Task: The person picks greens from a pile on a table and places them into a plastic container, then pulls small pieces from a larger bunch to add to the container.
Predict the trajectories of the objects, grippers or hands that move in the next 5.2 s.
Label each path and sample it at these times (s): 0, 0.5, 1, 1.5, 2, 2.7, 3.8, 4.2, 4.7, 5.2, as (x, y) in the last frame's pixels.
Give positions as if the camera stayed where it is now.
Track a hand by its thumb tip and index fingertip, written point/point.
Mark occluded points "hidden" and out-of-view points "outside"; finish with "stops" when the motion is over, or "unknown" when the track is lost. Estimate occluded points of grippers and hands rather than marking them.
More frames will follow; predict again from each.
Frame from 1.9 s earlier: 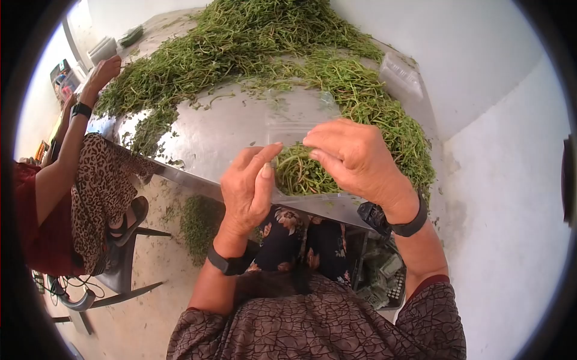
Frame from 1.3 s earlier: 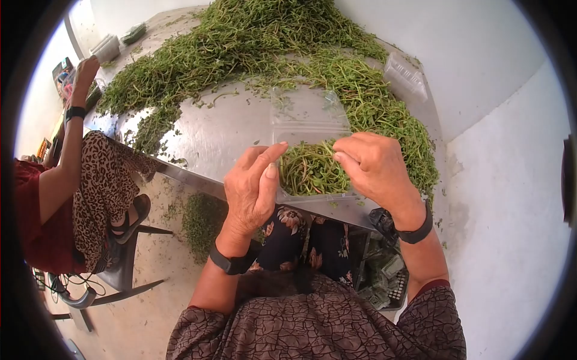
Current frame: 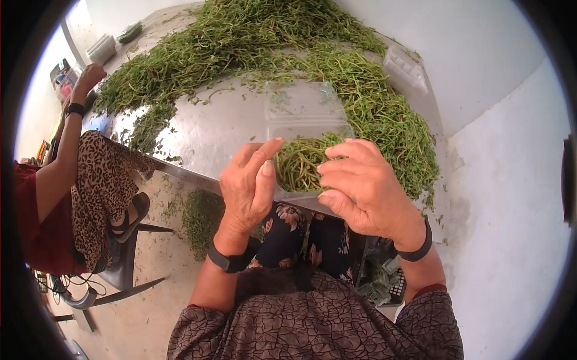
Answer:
clear plastic clamshell container: (307, 141) (308, 141) (312, 138) (312, 137) (313, 138) (312, 137) (304, 139) (304, 138) (305, 126) (313, 136)
small green sprig: hidden hidden hidden hidden hidden (416, 102) (313, 139) hidden hidden hidden
right hand: (320, 198)/(331, 187) (324, 186)/(335, 174) (376, 134)/(378, 129) (392, 122)/(392, 123) (391, 122)/(387, 122) (417, 103)/(413, 105) (336, 140)/(329, 129) (334, 152)/(324, 139) (312, 168)/(300, 152) (397, 131)/(401, 131)

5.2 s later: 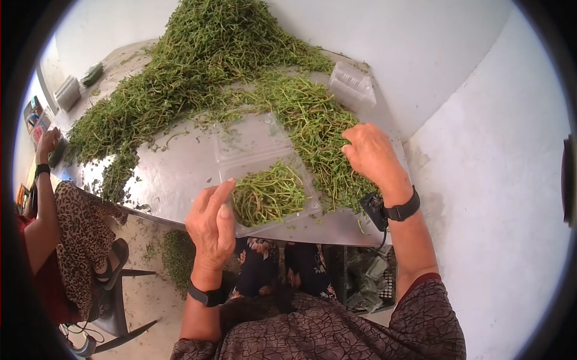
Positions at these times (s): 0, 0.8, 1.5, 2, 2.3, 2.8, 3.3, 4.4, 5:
clear plastic clamshell container: (261, 171) (261, 171) (261, 169) (260, 170) (262, 172) (261, 171) (256, 170) (258, 168) (254, 160)
long leafy green sprig: hidden (366, 129) (389, 112) (387, 101) (302, 140) (261, 158) (245, 169) (246, 169) hidden
right hand: (347, 149)/(351, 147) (368, 128)/(364, 126) (393, 107)/(387, 100) (401, 95)/(391, 90) (330, 116)/(320, 112) (296, 162)/(288, 155) (275, 167)/(257, 151) (275, 183)/(266, 176) (262, 200)/(242, 191)

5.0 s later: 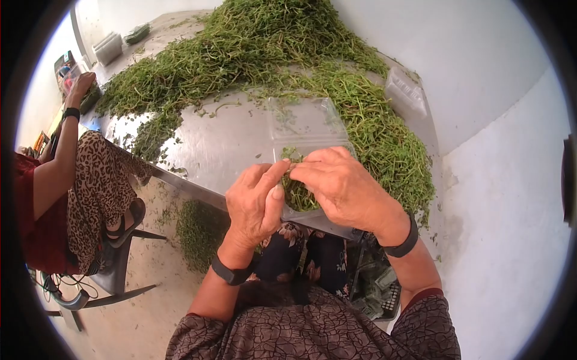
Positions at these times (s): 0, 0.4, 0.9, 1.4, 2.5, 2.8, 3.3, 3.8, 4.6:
clear plastic clamshell container: (308, 146) (312, 156) (313, 154) (319, 154) stops
left hand: (281, 185)/(286, 161) (278, 183)/(284, 161) (279, 185)/(284, 160) (274, 185)/(275, 152) (313, 190)/(302, 168) (311, 198)/(301, 174) (302, 210)/(293, 185) (278, 201)/(286, 181) (264, 160)/(272, 144)
right hand: (313, 187)/(296, 173) (353, 165)/(343, 147) (356, 172)/(351, 156) (392, 199)/(393, 188) (384, 208)/(386, 204) (384, 208)/(386, 204) (392, 203)/(395, 197) (396, 201)/(398, 197) (401, 201)/(405, 196)

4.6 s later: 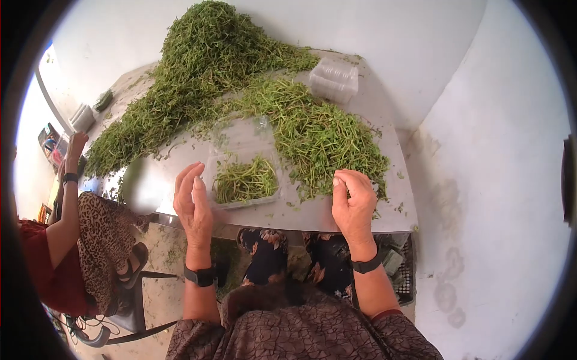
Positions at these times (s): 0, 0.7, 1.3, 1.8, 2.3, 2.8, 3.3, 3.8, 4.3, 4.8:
thin green sprig: hidden hidden hidden hidden (361, 130) (343, 119) (239, 161) (240, 167) hidden hidden
right hand: (337, 181)/(339, 175) (336, 168)/(338, 162) (338, 151)/(345, 153) (348, 142)/(358, 143) (364, 131)/(362, 133) (345, 122)/(347, 124) (240, 159)/(247, 162) (243, 166)/(250, 169) (350, 119)/(353, 119) (355, 132)/(361, 134)

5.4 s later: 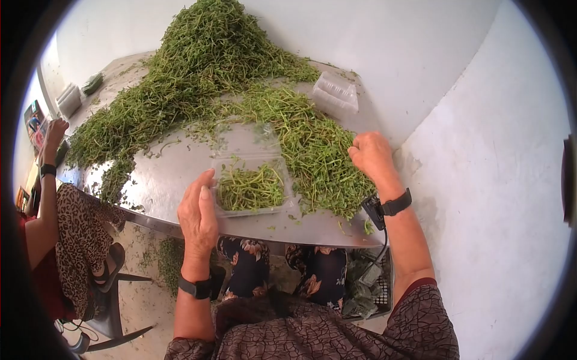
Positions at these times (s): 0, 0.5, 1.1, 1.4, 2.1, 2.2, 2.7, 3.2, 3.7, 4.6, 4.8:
thin green sprig: hidden (365, 139) (320, 145) (280, 156) (233, 179) (231, 181) hidden hidden hidden hidden hidden
right hand: (353, 150)/(357, 153) (369, 137)/(367, 141) (325, 141)/(323, 145) (287, 155)/(288, 158) (239, 177)/(243, 180) (237, 179)/(240, 182) (232, 193)/(235, 192) (236, 190)/(232, 183) (239, 195)/(232, 194) (281, 204)/(278, 193) (283, 205)/(279, 193)

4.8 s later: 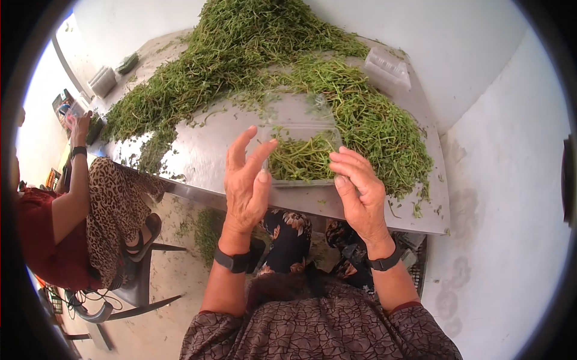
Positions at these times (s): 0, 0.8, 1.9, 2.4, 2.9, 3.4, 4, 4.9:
left hand: (267, 169)/(273, 142) (276, 175)/(279, 170) (267, 170)/(277, 156) (268, 168)/(279, 156) (271, 168)/(276, 156) (269, 168)/(275, 156) unknown

